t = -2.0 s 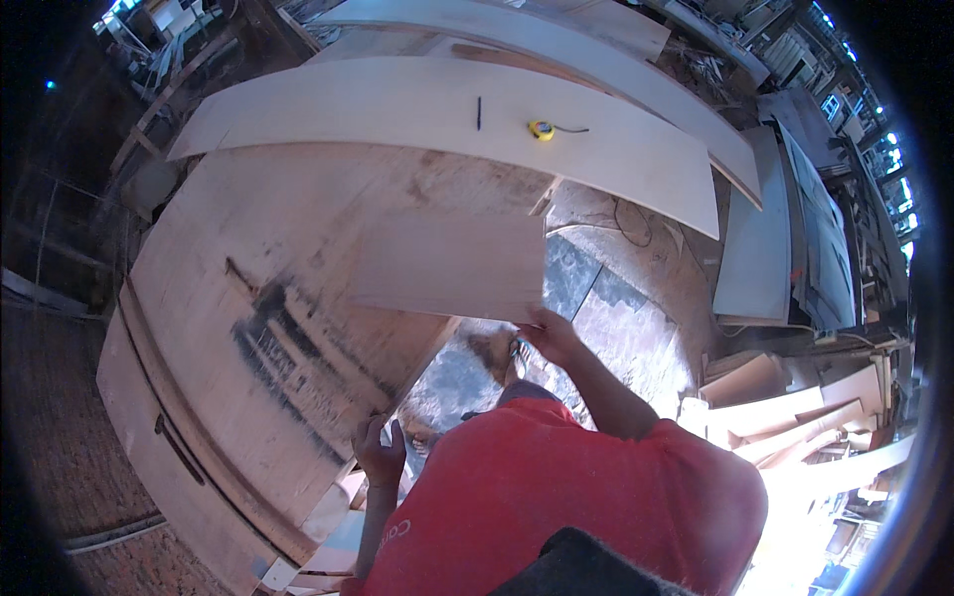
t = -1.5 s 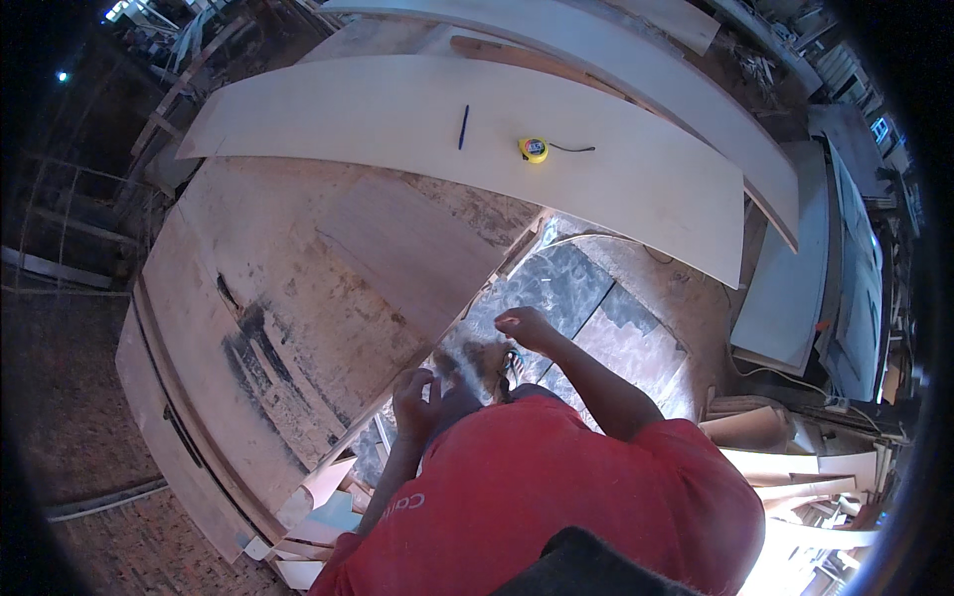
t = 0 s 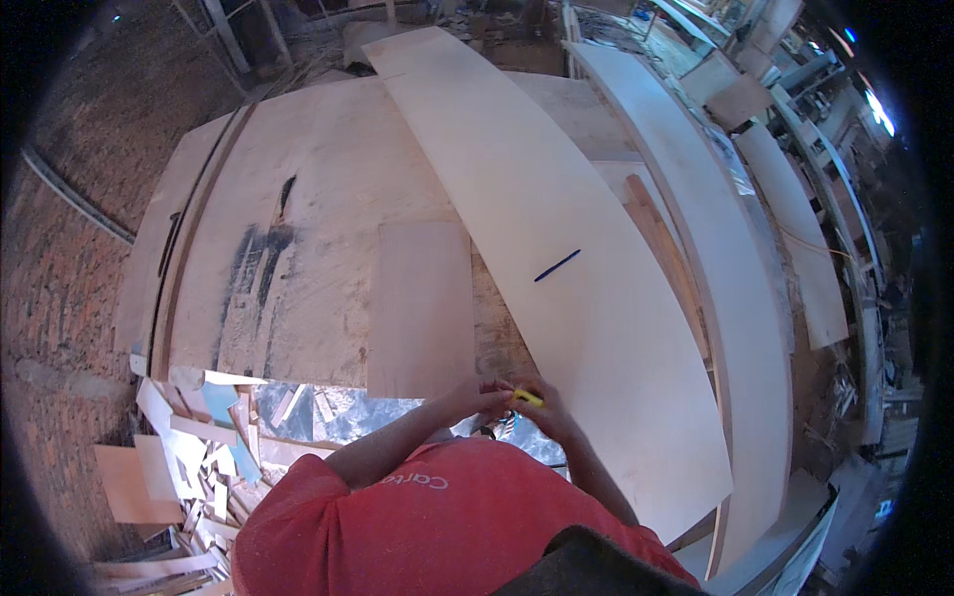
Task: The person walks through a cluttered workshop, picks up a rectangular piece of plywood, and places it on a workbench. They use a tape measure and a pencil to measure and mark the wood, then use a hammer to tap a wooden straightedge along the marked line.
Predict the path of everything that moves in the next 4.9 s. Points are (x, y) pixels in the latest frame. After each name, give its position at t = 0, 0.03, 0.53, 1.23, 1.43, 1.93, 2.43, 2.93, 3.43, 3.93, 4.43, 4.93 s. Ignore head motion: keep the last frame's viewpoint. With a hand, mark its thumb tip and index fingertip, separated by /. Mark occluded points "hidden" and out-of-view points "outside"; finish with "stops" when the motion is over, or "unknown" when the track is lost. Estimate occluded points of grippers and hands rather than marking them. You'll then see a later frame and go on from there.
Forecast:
yellow tape measure: (528, 398) (523, 404) (543, 467) (523, 396) (533, 396) (588, 499) (561, 459) (578, 490) (550, 343) (506, 255) (524, 313) (599, 517)
left hand: (508, 397)/(513, 395) (507, 397)/(512, 395) (475, 342)/(475, 335) (514, 371)/(516, 375) (517, 353)/(518, 355) (452, 215)/(456, 222) (517, 327)/(516, 334) (470, 248)/(469, 259) (461, 330)/(453, 304) (451, 344)/(447, 317) (449, 340)/(445, 316) (433, 331)/(428, 308)
right hand: (512, 403)/(514, 384) (507, 405)/(511, 386) (536, 462)/(546, 451) (526, 397)/(532, 393) (526, 396)/(533, 386) (580, 492)/(579, 486) (558, 451)/(557, 447) (578, 483)/(577, 480) (547, 329)/(544, 333) (496, 230)/(500, 245) (520, 309)/(527, 308) (587, 511)/(592, 500)

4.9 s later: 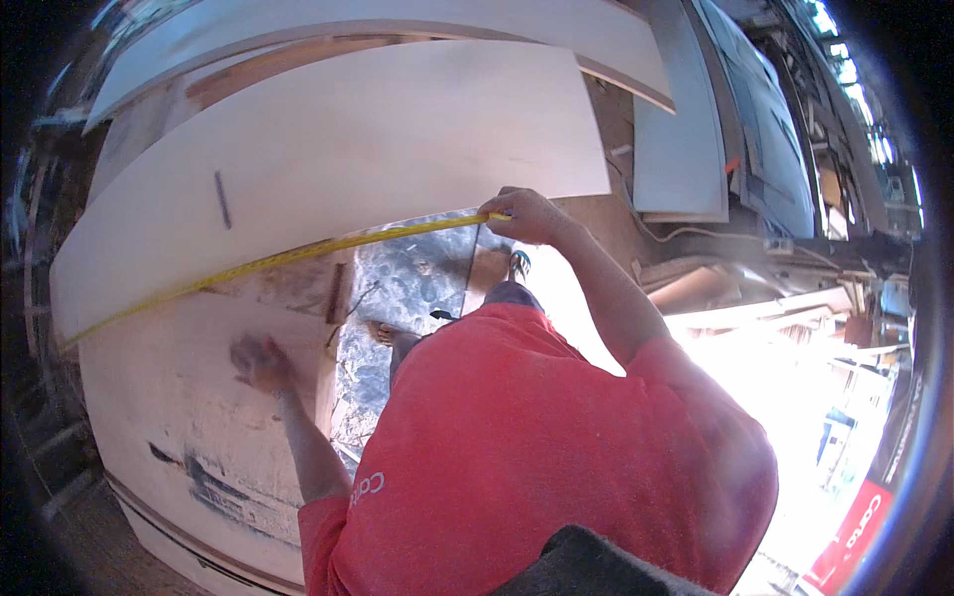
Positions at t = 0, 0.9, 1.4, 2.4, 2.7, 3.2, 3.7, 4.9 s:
yellow tape measure: (499, 218) (627, 185) (623, 185) (620, 190) (616, 216) (560, 275) (444, 350) (244, 442)
left hand: (266, 338)/(244, 339) (470, 311)/(456, 310) (477, 350)/(460, 354) (501, 346)/(485, 352) (506, 355)/(491, 361) (498, 403)/(495, 409) (442, 467)/(446, 470) (345, 590)/(351, 571)
right hand: (493, 226)/(485, 215) (620, 195)/(612, 185) (616, 195)/(608, 184) (611, 200)/(605, 190) (607, 224)/(595, 222) (539, 269)/(530, 265) (417, 340)/(422, 335) (280, 469)/(259, 459)

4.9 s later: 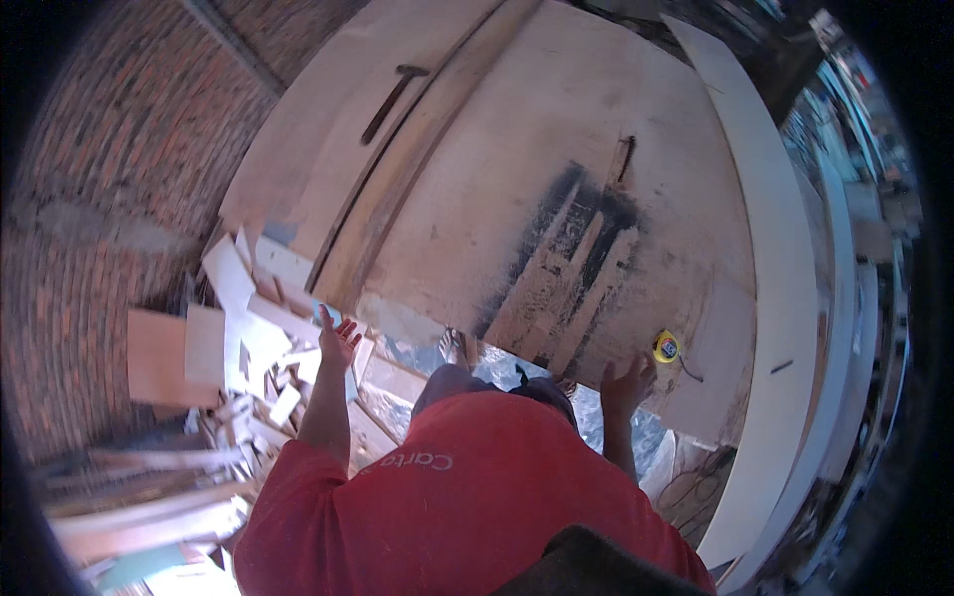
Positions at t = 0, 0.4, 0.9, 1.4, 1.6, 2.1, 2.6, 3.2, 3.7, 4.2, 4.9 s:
T-shaped wooden straightedge: (405, 149) (415, 139) (480, 204) (530, 270) (537, 267) (552, 236) (520, 249) (514, 218) (515, 205) (510, 174) (504, 195)
hammer with dark wooden handle: (389, 103) (389, 103) (389, 103) (389, 103) (389, 103) (389, 103) (389, 103) (389, 103) (389, 103) (389, 103) (411, 113)
left hand: (322, 309)/(340, 314) (318, 272)/(334, 272) (412, 341)/(425, 336) (370, 390)/(390, 406) (406, 375)/(428, 390) (408, 315)/(432, 329) (349, 334)/(405, 334) (356, 331)/(371, 318) (356, 340)/(387, 339) (368, 175)/(367, 183) (416, 140)/(406, 146)
right hand: (616, 364)/(640, 350) (562, 379)/(574, 368) (560, 357)/(550, 348) (625, 433)/(619, 427) (634, 437)/(628, 433) (633, 417)/(631, 411) (485, 427)/(503, 377) (527, 404)/(541, 368) (524, 419)/(542, 389) (530, 348)/(555, 324) (533, 414)/(547, 407)

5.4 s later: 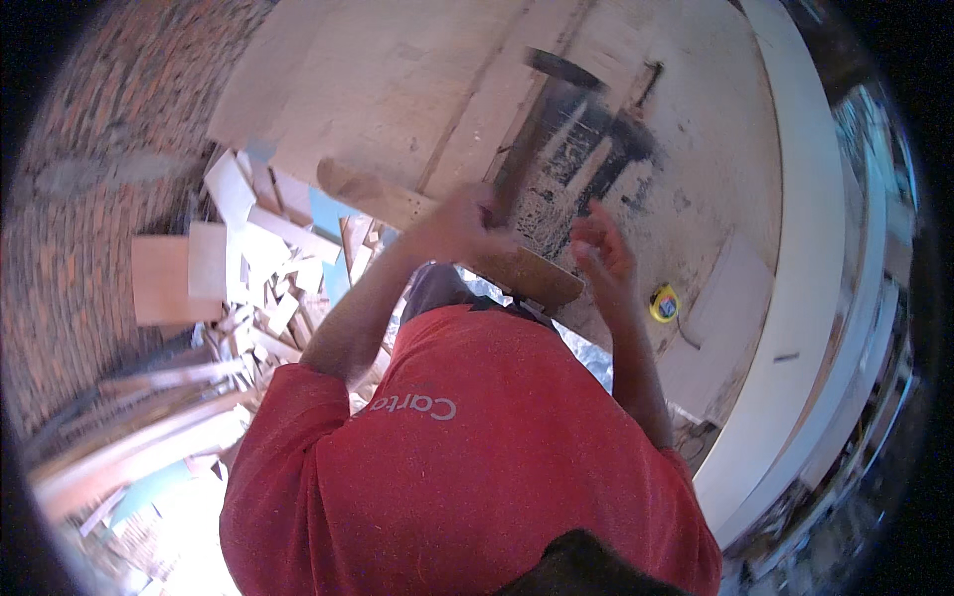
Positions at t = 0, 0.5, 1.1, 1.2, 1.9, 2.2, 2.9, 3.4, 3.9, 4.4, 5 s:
T-shaped wooden straightedge: (492, 112) (497, 113) (506, 107) (501, 101) (514, 88) (521, 89) (419, 121) (409, 136) (411, 130) (426, 109) (449, 87)
hammer with dark wooden handle: (525, 142) (627, 231) (527, 163) (520, 162) (531, 177) (579, 202) (458, 125) (441, 111) (441, 105) (450, 110) (540, 33)
left hand: (512, 237)/(497, 219) (416, 217)/(401, 232) (425, 213)/(431, 233) (426, 213)/(431, 233) (443, 223)/(448, 231) (439, 222)/(446, 225) (315, 269)/(323, 269) (323, 259)/(323, 264) (322, 261)/(323, 263) (335, 224)/(294, 232) (446, 134)/(396, 100)
right hand: (591, 236)/(590, 217) (621, 173)/(614, 176) (532, 178)/(535, 153) (528, 175)/(530, 153) (547, 200)/(552, 185) (584, 228)/(586, 221) (490, 153)/(482, 123) (481, 138)/(463, 111) (477, 134)/(461, 104) (487, 148)/(475, 118) (554, 70)/(554, 43)

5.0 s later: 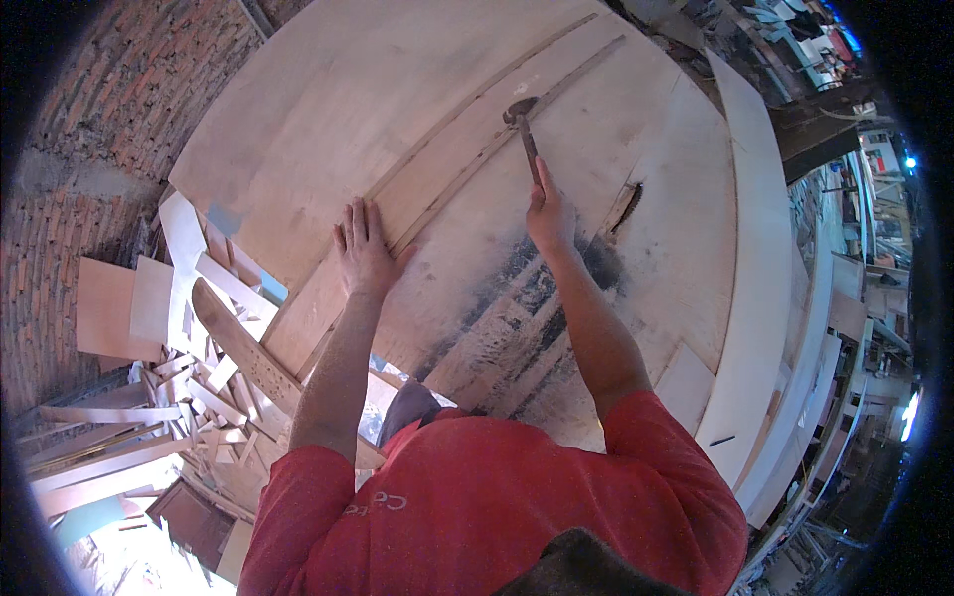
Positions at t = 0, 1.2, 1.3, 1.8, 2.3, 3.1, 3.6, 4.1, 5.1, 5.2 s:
yellow tape measure: (612, 414) (612, 414) (612, 414) (612, 414) (612, 414) (612, 414) (608, 412) (550, 462) hidden hidden
T-shaped wooden straightedge: (422, 186) (421, 184) (426, 176) (428, 174) (430, 172) (435, 199) (425, 204) (419, 176) (465, 225) (473, 241)
hammer with dark wooden handle: (531, 149) (503, 145) (512, 138) (577, 68) (533, 142) (665, 426) (656, 437) stops
right hand: (534, 188)/(541, 159) (517, 186)/(517, 155) (523, 179)/(528, 148) (570, 100)/(577, 81) (537, 182)/(541, 156) (655, 431)/(663, 423) (595, 403)/(617, 385) (534, 454)/(551, 436) (499, 503)/(506, 499) (508, 494)/(514, 489)

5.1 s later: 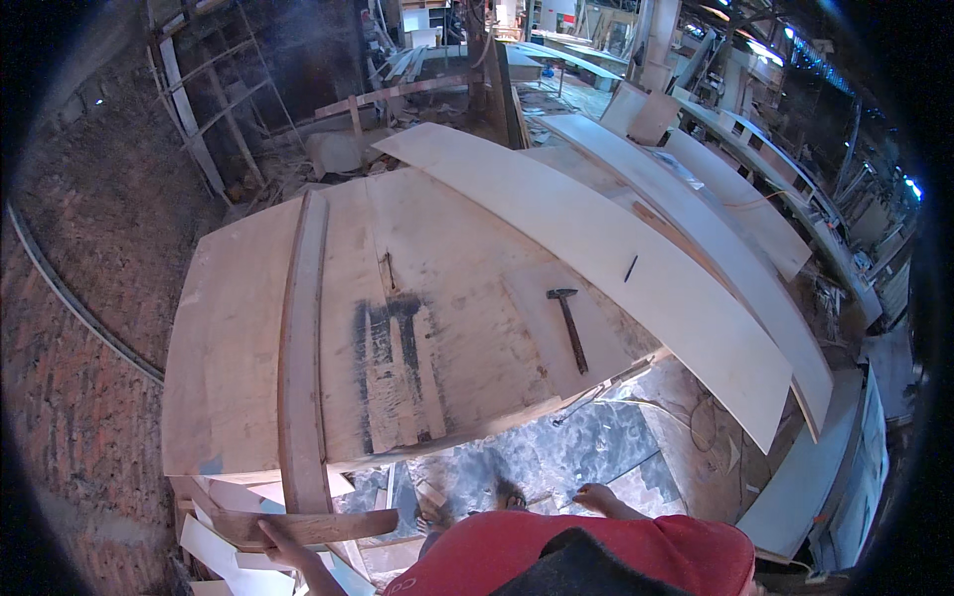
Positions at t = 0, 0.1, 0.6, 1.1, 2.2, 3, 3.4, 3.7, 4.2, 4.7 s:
yellow tape measure: hidden hidden hidden (572, 539) (486, 518) (485, 518) (485, 518) (488, 521) stops
T-shaped wooden straightedge: (301, 350) (304, 349) (342, 363) (336, 373) (349, 372) (337, 365) (344, 381) stops
left hand: (262, 521)/(266, 522) (292, 527)/(292, 528) (426, 517)/(419, 489) (443, 523)/(425, 486) (289, 505)/(296, 515) (286, 508)/(293, 521) stops
right hand: (573, 500)/(580, 495) (571, 489)/(576, 484) (599, 494)/(604, 492) (568, 529)/(566, 528) (472, 500)/(484, 492) (471, 499)/(478, 500) stops

